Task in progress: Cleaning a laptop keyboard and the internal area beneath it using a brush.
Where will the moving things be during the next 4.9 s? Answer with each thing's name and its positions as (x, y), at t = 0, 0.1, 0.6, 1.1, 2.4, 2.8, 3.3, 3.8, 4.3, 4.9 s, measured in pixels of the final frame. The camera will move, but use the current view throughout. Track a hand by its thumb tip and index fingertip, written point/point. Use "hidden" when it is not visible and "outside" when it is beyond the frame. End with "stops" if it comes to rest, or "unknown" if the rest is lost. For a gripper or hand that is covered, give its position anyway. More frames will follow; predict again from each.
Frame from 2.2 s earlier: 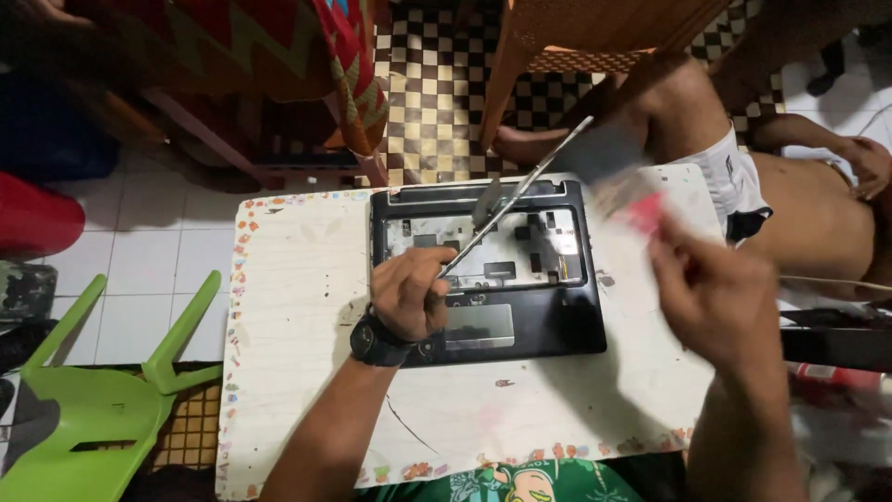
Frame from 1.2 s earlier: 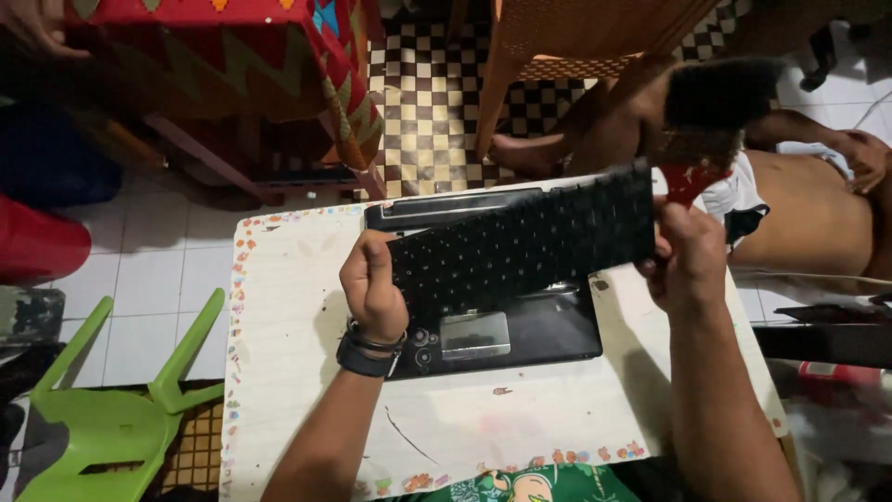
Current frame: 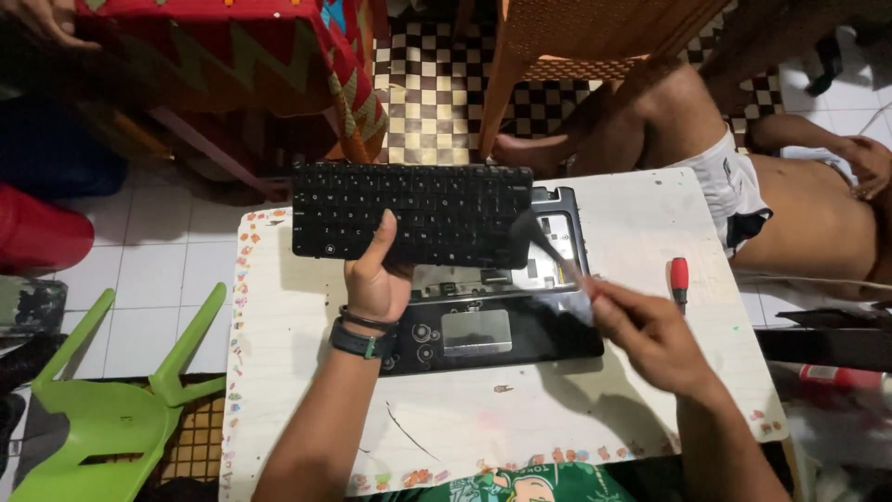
black laptop keyboard with silver back: (413, 215) (423, 226) (416, 218) (434, 241) (417, 276) (436, 262) (456, 284) (457, 294) (465, 309) (469, 312)
paintbrush with red handle: (564, 262) (584, 250) (572, 316) (623, 237) (504, 386) (504, 368) (554, 260) (603, 241) (610, 233) (598, 200)
left hand: (391, 235)/(391, 212) (401, 237)/(396, 212) (397, 221)/(405, 223) (418, 237)/(420, 234) (405, 226)/(433, 234) (424, 233)/(447, 244) (443, 263)/(468, 244) (461, 257)/(482, 252) (473, 281)/(487, 282) (474, 290)/(496, 278)
right hand: (598, 299)/(577, 281) (609, 287)/(589, 264) (607, 334)/(575, 303) (607, 288)/(616, 249) (564, 403)/(531, 360) (558, 386)/(525, 345) (607, 298)/(591, 270) (650, 268)/(632, 235) (658, 259)/(638, 226) (637, 229)/(623, 201)

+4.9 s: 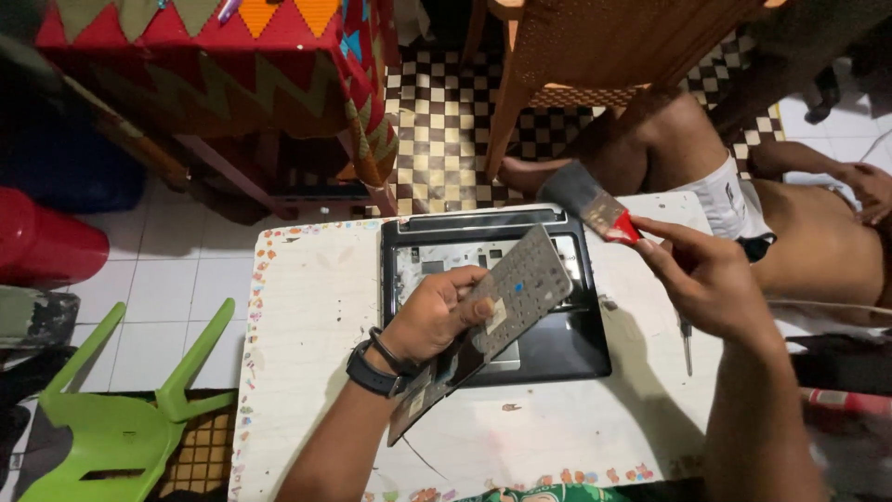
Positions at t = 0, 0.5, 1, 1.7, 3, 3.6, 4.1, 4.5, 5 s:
black laptop keyboard with silver back: (482, 325) (501, 302) (490, 295) (413, 259) (491, 311) (471, 290) (436, 267) (425, 262) (409, 254)
paintbrush with red handle: (608, 219) (592, 254) (563, 253) (510, 314) (528, 259) (614, 222) (516, 343) (522, 348) (505, 387)
left hand: (488, 303)/(508, 293) (486, 258)/(496, 268) (454, 260)/(489, 224) (364, 259)/(421, 203) (450, 271)/(541, 260) (405, 251)/(504, 235) (371, 237)/(459, 204) (358, 238)/(446, 204) (338, 244)/(418, 198)
right hand: (646, 248)/(632, 221) (533, 309)/(542, 309) (525, 298)/(524, 290) (541, 360)/(530, 324) (576, 305)/(566, 253) (640, 279)/(649, 231) (557, 392)/(541, 333) (563, 391)/(546, 332) (550, 432)/(532, 368)

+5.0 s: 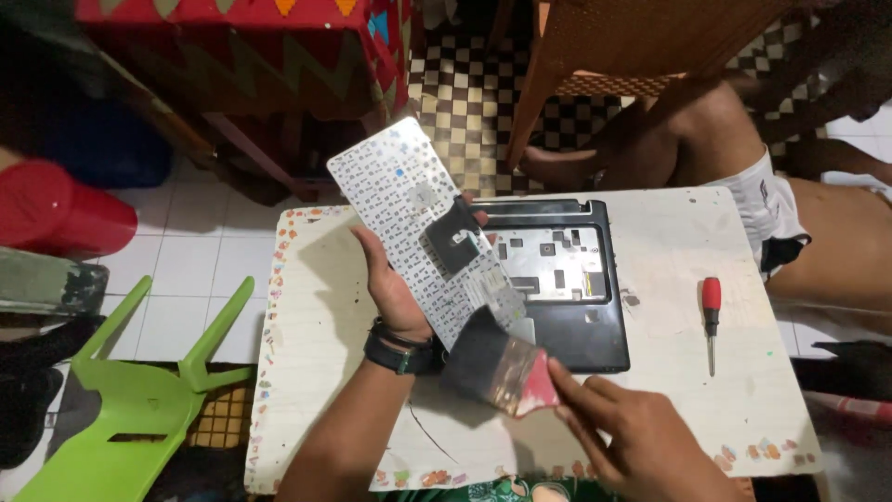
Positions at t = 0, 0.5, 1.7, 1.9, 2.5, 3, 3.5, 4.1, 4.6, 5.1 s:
black laptop keyboard with silver back: (428, 240) (425, 240) (438, 245) (441, 248) (471, 259) (482, 265) (493, 274) (516, 293) (507, 277) (481, 265)
paintbrush with red handle: (519, 378) (528, 378) (517, 294) (506, 301) (514, 264) (525, 254) (545, 220) (570, 206) (589, 226) (561, 289)
left hand: (358, 227)/(440, 183) (357, 226)/(434, 179) (387, 244)/(461, 194) (386, 247)/(481, 205) (416, 258)/(481, 216) (424, 267)/(459, 218) (439, 264)/(521, 234) (467, 268)/(550, 248) (453, 263)/(448, 229) (413, 245)/(460, 195)
right hand: (563, 424)/(547, 359) (568, 418)/(551, 358) (551, 338)/(539, 289) (544, 340)/(528, 297) (544, 315)/(535, 268) (553, 309)/(549, 263) (587, 289)/(579, 216) (602, 273)/(602, 205) (617, 286)/(615, 227) (604, 339)/(586, 283)

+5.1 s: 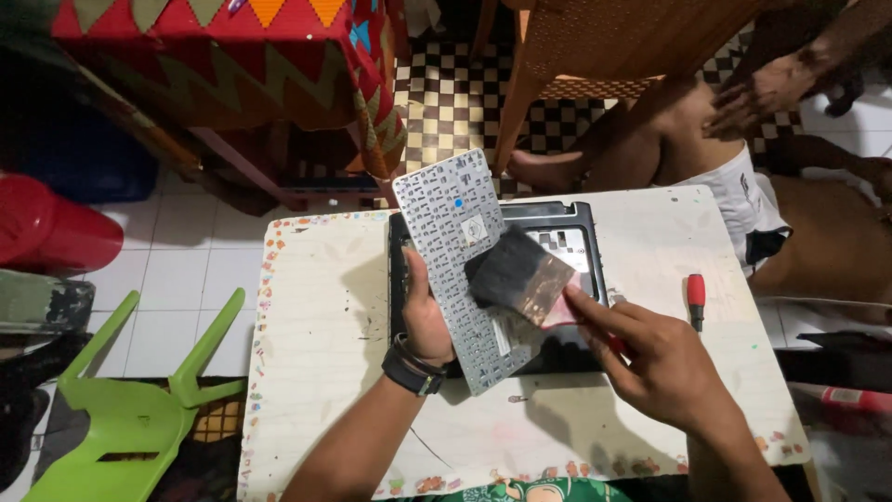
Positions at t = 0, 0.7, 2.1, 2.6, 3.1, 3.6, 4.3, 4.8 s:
black laptop keyboard with silver back: (468, 272) (437, 259) (417, 254) (431, 259) (444, 261) (475, 272) (507, 300) (509, 302)
paintbrush with red handle: (548, 293) (555, 343) (565, 331) (569, 313) (521, 319) (507, 295) (564, 220) (548, 271)
left hand: (400, 254)/(446, 204) (376, 242)/(455, 201) (349, 238)/(423, 192) (365, 239)/(440, 193) (391, 256)/(459, 206) (421, 273)/(493, 245) (459, 277)/(541, 262) (460, 282)/(488, 242)
right hand: (591, 341)/(571, 286) (605, 390)/(571, 336) (615, 370)/(584, 320) (606, 361)/(589, 303) (563, 360)/(543, 309) (547, 346)/(532, 291) (599, 276)/(592, 224) (594, 319)/(575, 266)

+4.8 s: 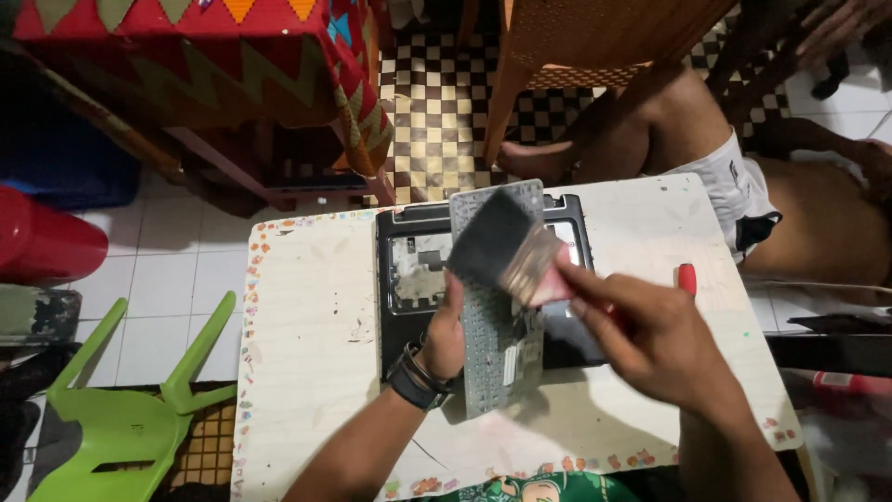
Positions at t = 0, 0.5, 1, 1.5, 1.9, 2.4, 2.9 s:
black laptop keyboard with silver back: (499, 300) (467, 282) (446, 266) (408, 256) (404, 268) (445, 293) (495, 296)
paintbrush with red handle: (537, 268) (556, 286) (569, 303) (668, 253) (633, 256) stops
left hand: (448, 281)/(475, 239) (397, 257)/(460, 214) (379, 238)/(452, 199) (343, 229)/(412, 191) (349, 229)/(431, 200) (411, 295)/(497, 249) (501, 393)/(482, 229)
right hand: (583, 315)/(564, 261) (600, 325)/(579, 280) (616, 342)/(590, 292) (687, 308)/(687, 256) (642, 304)/(650, 263) (623, 316)/(634, 283) (606, 298)/(572, 268)

